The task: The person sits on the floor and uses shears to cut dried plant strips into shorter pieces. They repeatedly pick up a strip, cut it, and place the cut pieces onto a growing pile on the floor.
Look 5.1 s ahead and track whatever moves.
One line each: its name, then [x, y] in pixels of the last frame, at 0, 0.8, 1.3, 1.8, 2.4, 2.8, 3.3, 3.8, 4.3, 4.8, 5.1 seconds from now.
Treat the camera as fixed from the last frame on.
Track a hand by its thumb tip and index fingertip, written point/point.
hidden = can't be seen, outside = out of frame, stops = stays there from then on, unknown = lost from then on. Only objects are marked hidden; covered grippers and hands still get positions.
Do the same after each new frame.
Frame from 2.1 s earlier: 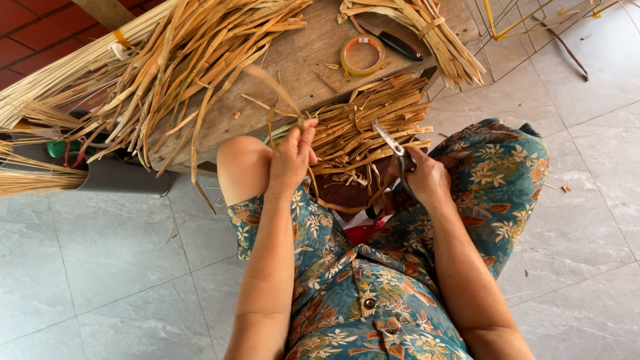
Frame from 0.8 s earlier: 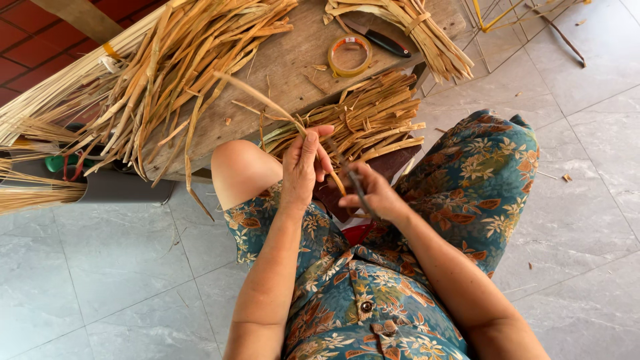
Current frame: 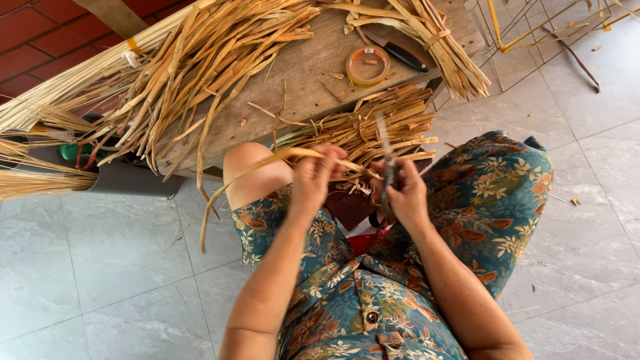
large metal shears: [388, 160] [455, 164] [460, 156] [443, 155] [433, 160] [431, 162] [436, 155] [427, 164] [414, 168] [398, 162] [379, 170]
dried plant strip: [403, 158] [403, 158] [404, 158] [539, 179] [466, 181] [441, 180] [443, 189] [447, 167] [447, 171] [426, 157] [410, 167]
left hand: [334, 150]/[343, 151] [363, 148]/[364, 145] [371, 155]/[363, 153] [373, 188]/[372, 184] [381, 179]/[379, 174] [380, 175]/[381, 168] [380, 171]/[382, 168] [381, 170]/[376, 162] [378, 170]/[375, 161] [364, 156]/[365, 151] [363, 154]/[363, 156]
right hand: [380, 180]/[384, 164] [446, 158]/[442, 157] [442, 154]/[443, 154] [411, 160]/[425, 151] [397, 167]/[410, 152] [397, 169]/[409, 152] [399, 166]/[411, 144] [391, 168]/[406, 151] [385, 168]/[401, 153] [372, 179]/[391, 152] [359, 189]/[384, 160]

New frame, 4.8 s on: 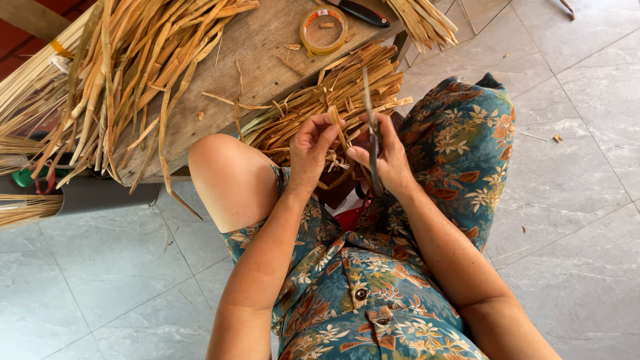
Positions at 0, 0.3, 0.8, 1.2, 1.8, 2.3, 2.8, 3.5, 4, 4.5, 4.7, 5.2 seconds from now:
large metal shears: [372, 128] [353, 140] [354, 139] [356, 140] [505, 100] [415, 110] [357, 131] [356, 137] [340, 139] [391, 111] [386, 113] [423, 114]
dried plant strip: [343, 142] [344, 148] [349, 171] [351, 174] [390, 145] [311, 177] [330, 182] [321, 182] [251, 134] [144, 82] outside hidden
left hand: [335, 128]/[336, 122] [335, 126]/[335, 127] [336, 126]/[337, 128] [339, 127]/[340, 129] [334, 128]/[351, 129] [253, 113]/[262, 100] [305, 129]/[303, 125] [298, 115]/[308, 109] [214, 125]/[215, 105] [184, 62]/[202, 65] outside [334, 123]/[330, 123]
right hand: [347, 151]/[363, 119] [335, 163]/[358, 129] [337, 161]/[355, 138] [342, 161]/[354, 143] [475, 104]/[482, 91] [405, 115]/[410, 98] [347, 158]/[365, 119] [345, 164]/[352, 139] [348, 165]/[350, 139] [372, 130]/[384, 123] [368, 131]/[380, 126] [411, 115]/[409, 115]

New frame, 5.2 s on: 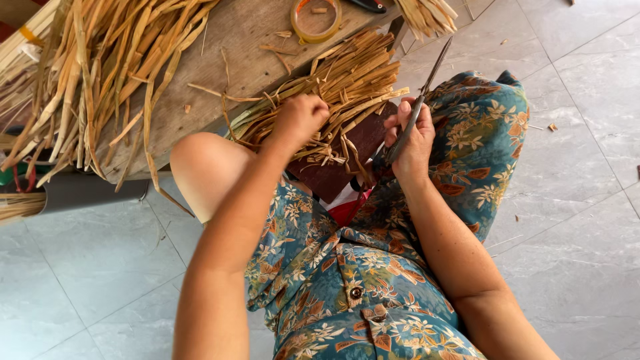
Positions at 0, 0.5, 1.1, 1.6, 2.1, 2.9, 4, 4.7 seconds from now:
large metal shears: [418, 103] [412, 104] [379, 110] [392, 114] [355, 126] [345, 137] [407, 115] [359, 114]
dried plant strip: hidden [327, 126] [346, 153] [346, 154] [329, 160] [328, 167] [323, 131] [307, 170]
left hand: [326, 113]/[322, 112] [324, 108]/[318, 112] [353, 147]/[347, 132] [350, 145]/[353, 139] [326, 125]/[328, 128] [330, 122]/[330, 129] [268, 120]/[276, 110] [278, 121]/[286, 116]
right hand: [406, 104]/[404, 104] [391, 103]/[393, 105] [361, 128]/[374, 111] [364, 132]/[381, 111] [335, 153]/[353, 118] [331, 156]/[344, 148] [402, 101]/[407, 100] [346, 133]/[362, 108]

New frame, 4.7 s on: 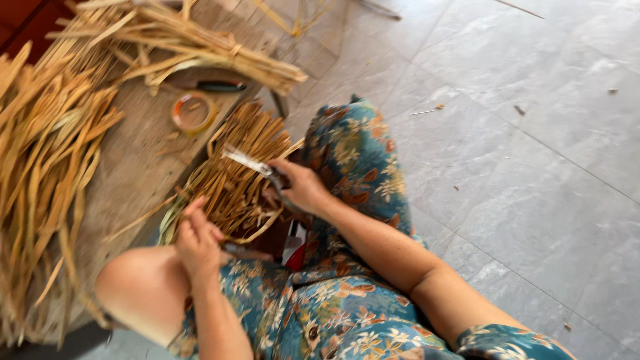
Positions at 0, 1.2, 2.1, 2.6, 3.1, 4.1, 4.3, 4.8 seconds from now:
large metal shears: [268, 172] [257, 199] [260, 184] [286, 163] [314, 147] [301, 151] [286, 172] [281, 183]
dried plant strip: [245, 240] [256, 240] [170, 213] outside hidden hidden hidden hidden
dried plant strip: [252, 170] [252, 170] [252, 170] [252, 170] [260, 178] [253, 212] [249, 225] [251, 226]
left hand: [197, 210]/[205, 202] [216, 208]/[233, 204] [235, 206]/[243, 201] outside [270, 179]/[263, 179] [268, 200]/[260, 190] stops
right hand: [265, 193]/[269, 166] [258, 227]/[252, 196] [269, 203]/[262, 183] [277, 177]/[282, 167] [297, 157]/[301, 150] [278, 176]/[285, 156] [268, 195]/[274, 174] [269, 196]/[272, 176]

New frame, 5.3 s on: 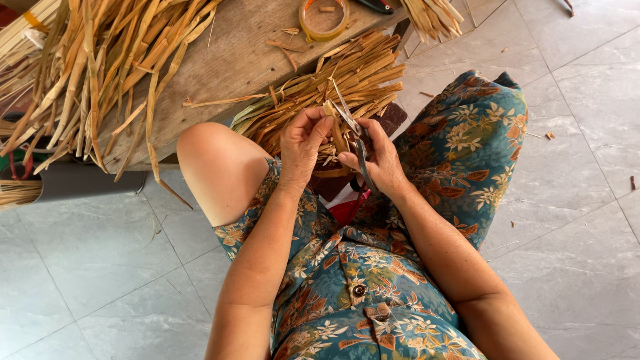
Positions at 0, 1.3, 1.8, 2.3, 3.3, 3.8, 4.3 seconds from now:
large metal shears: [356, 130] [353, 139] [426, 104] [533, 104] [379, 111] [349, 128] [336, 137]
dried plant strip: [341, 148] [342, 173] [371, 141] [401, 138] [302, 183] [305, 188] [301, 182]
left hand: [330, 121]/[330, 116] [333, 122]/[333, 122] [369, 160]/[374, 170] [295, 114]/[304, 102] [282, 92]/[285, 83] [321, 117]/[316, 109] [284, 98]/[302, 102]
right hand: [339, 155]/[355, 124] [339, 158]/[349, 140] [403, 109]/[413, 103] [513, 95]/[514, 86] [363, 135]/[380, 108] [341, 154]/[353, 121] [327, 165]/[332, 142]

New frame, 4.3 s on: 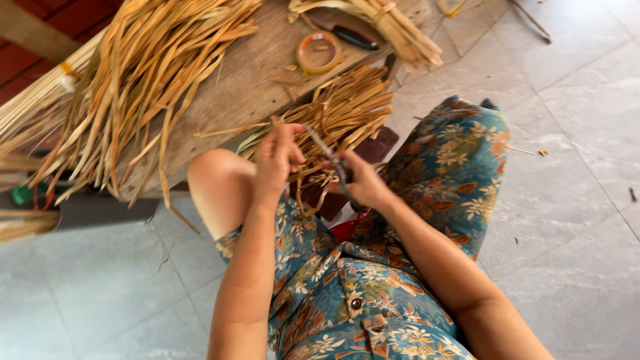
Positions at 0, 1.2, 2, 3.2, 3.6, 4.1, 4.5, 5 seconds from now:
large metal shears: [335, 162] [356, 152] [411, 138] [400, 137] [394, 145] [390, 145] [384, 148] [358, 151]
dried plant strip: [303, 205] [278, 140] [148, 42] stops
dried plant strip: hidden hidden [355, 144] [356, 161] [353, 174] [347, 175] [348, 176] [339, 165]
left hand: [285, 128]/[302, 131] [300, 148]/[304, 141] [275, 87]/[276, 80] [348, 175]/[343, 166] [359, 172]/[360, 167] [356, 168]/[354, 156] [356, 165]/[352, 160] [327, 145]/[329, 149]
right hand: [327, 189]/[332, 167] [340, 162]/[350, 148] [391, 140]/[395, 142] [374, 140]/[386, 133] [367, 151]/[379, 141] [363, 151]/[376, 141] [360, 155]/[372, 144] [337, 174]/[357, 147]

